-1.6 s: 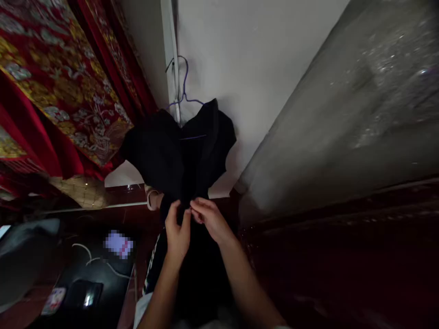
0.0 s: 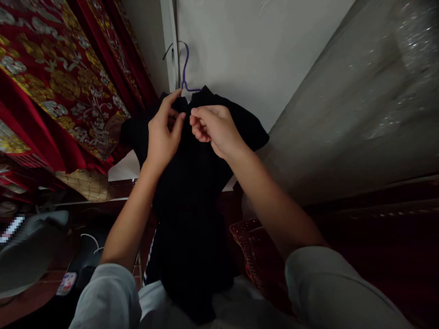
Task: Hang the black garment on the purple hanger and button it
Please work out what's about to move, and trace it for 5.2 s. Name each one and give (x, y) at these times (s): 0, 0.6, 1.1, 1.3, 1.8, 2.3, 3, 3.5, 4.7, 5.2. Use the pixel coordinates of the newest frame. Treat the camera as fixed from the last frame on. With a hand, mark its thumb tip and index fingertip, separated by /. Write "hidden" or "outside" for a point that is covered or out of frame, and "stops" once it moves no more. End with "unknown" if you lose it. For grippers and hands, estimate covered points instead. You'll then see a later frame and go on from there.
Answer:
black garment: (189, 187) (191, 190) (185, 190) (179, 193) (188, 211) (189, 208) (186, 214) (185, 212) (190, 189) (190, 182)
purple wire hanger: (184, 87) (184, 87) (184, 87) (184, 87) (184, 87) (184, 87) (184, 87) (197, 85) (182, 88) (180, 86)
left hand: (190, 115)/(184, 101) (193, 118)/(191, 98) (167, 86)/(166, 101) (110, 93)/(115, 106) (161, 150)/(161, 157) (175, 173)/(167, 177) (156, 202)/(152, 195) (146, 133)/(147, 141) (133, 141)/(137, 133) (134, 143)/(134, 143)
right hand: (187, 106)/(195, 123) (187, 93)/(192, 104) (183, 129)/(184, 141) (185, 144)/(187, 154) (179, 161)/(182, 157) (197, 121)/(191, 120) (178, 127)/(181, 134) (210, 133)/(220, 139) (261, 90)/(229, 100) (257, 89)/(231, 100)

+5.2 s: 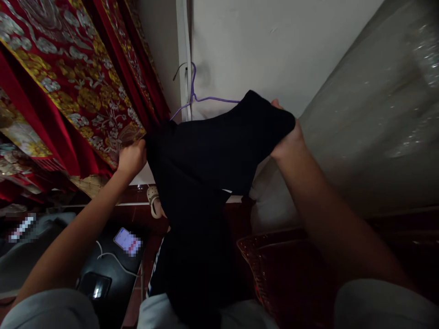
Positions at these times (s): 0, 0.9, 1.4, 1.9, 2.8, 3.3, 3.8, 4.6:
black garment: (199, 192) (198, 202) (199, 199) (199, 205) (186, 193) (194, 197) (195, 194) (189, 194)
purple wire hanger: (193, 100) (193, 103) (193, 103) (188, 100) (156, 92) (170, 98) (184, 104) (184, 104)
left hand: (145, 151)/(145, 150) (175, 173)/(172, 176) (175, 171)/(171, 174) (173, 130)/(176, 127) (124, 142)/(129, 127) (190, 175)/(191, 170) (200, 195)/(191, 181) (196, 203)/(193, 197)
right hand: (270, 103)/(243, 113) (227, 122)/(241, 130) (224, 110)/(224, 125) (220, 138)/(222, 144) unknown

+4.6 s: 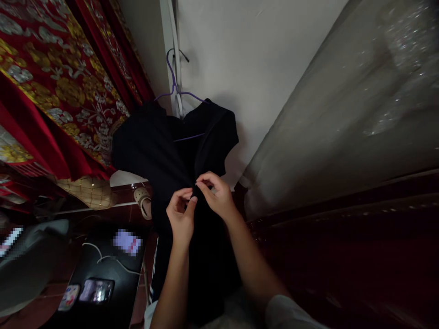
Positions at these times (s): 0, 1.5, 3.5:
black garment: (187, 187) (180, 192) (185, 213)
left hand: (195, 195)/(191, 189) (184, 109)/(185, 113) (158, 177)/(155, 181)
right hand: (198, 181)/(196, 183) (187, 108)/(187, 117) (185, 133)/(190, 140)

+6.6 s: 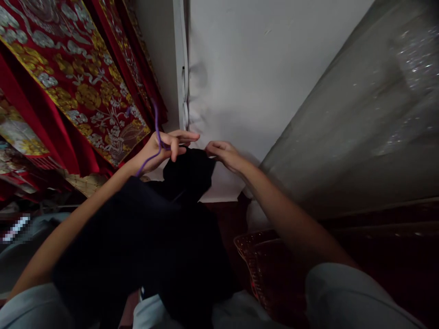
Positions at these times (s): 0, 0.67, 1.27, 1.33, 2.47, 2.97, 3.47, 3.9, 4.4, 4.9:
black garment: (161, 233) (192, 184) (195, 194) (191, 193) (190, 191) (193, 190) (186, 191) (195, 184) (194, 193) (191, 198)
purple wire hanger: (160, 149) (211, 72) (192, 99) stops
left hand: (190, 146)/(171, 159) (121, 148)/(130, 146) (195, 187)/(197, 190) (198, 191)/(200, 193) (197, 201)/(193, 198) (199, 202)/(199, 203) (196, 205)/(197, 209) (207, 190)/(207, 182) (203, 108)/(197, 115) (142, 147)/(139, 155)

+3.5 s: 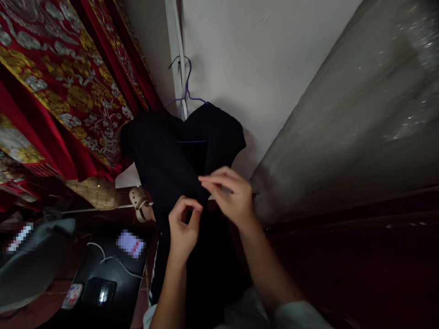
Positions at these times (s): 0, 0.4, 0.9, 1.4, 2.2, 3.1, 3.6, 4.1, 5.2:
black garment: (189, 192) (198, 184) (198, 193) (194, 199) (192, 225) (189, 214) (198, 189) (204, 183) (174, 209)
purple wire hanger: (187, 96) (187, 96) (187, 96) (187, 96) (187, 96) (200, 89) (190, 89) (189, 91) (133, 146)
left hand: (201, 206)/(202, 209) (210, 189)/(210, 181) (201, 104)/(195, 112) (141, 149)/(139, 157) (186, 174)/(176, 181) (154, 128)/(163, 127) (151, 111)/(149, 115) (156, 124)/(162, 121) (129, 171)/(149, 157)
right hand: (204, 179)/(198, 178) (195, 92)/(193, 94) (197, 119)/(194, 120) (188, 176)/(183, 179) (198, 154)/(208, 156) (218, 136)/(226, 141) unknown

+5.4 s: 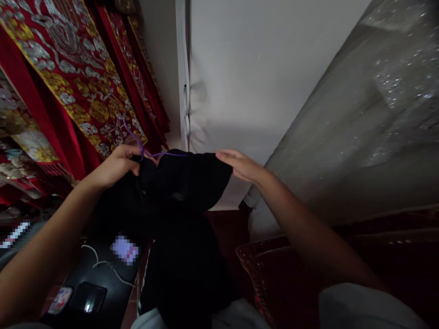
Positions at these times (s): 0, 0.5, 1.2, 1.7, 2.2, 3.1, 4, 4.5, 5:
black garment: (175, 210) (195, 187) (192, 199) (193, 196) (195, 202) (192, 204) (187, 203) (193, 203) (194, 215)
purple wire hanger: (143, 154) (160, 139) (186, 117) stops
left hand: (139, 167)/(154, 161) (177, 167)/(186, 141) (201, 201)/(199, 200) (192, 206)/(183, 193) (193, 210)/(188, 204) (192, 215)/(184, 200) (197, 145)/(194, 141) (174, 120)/(173, 128) unknown

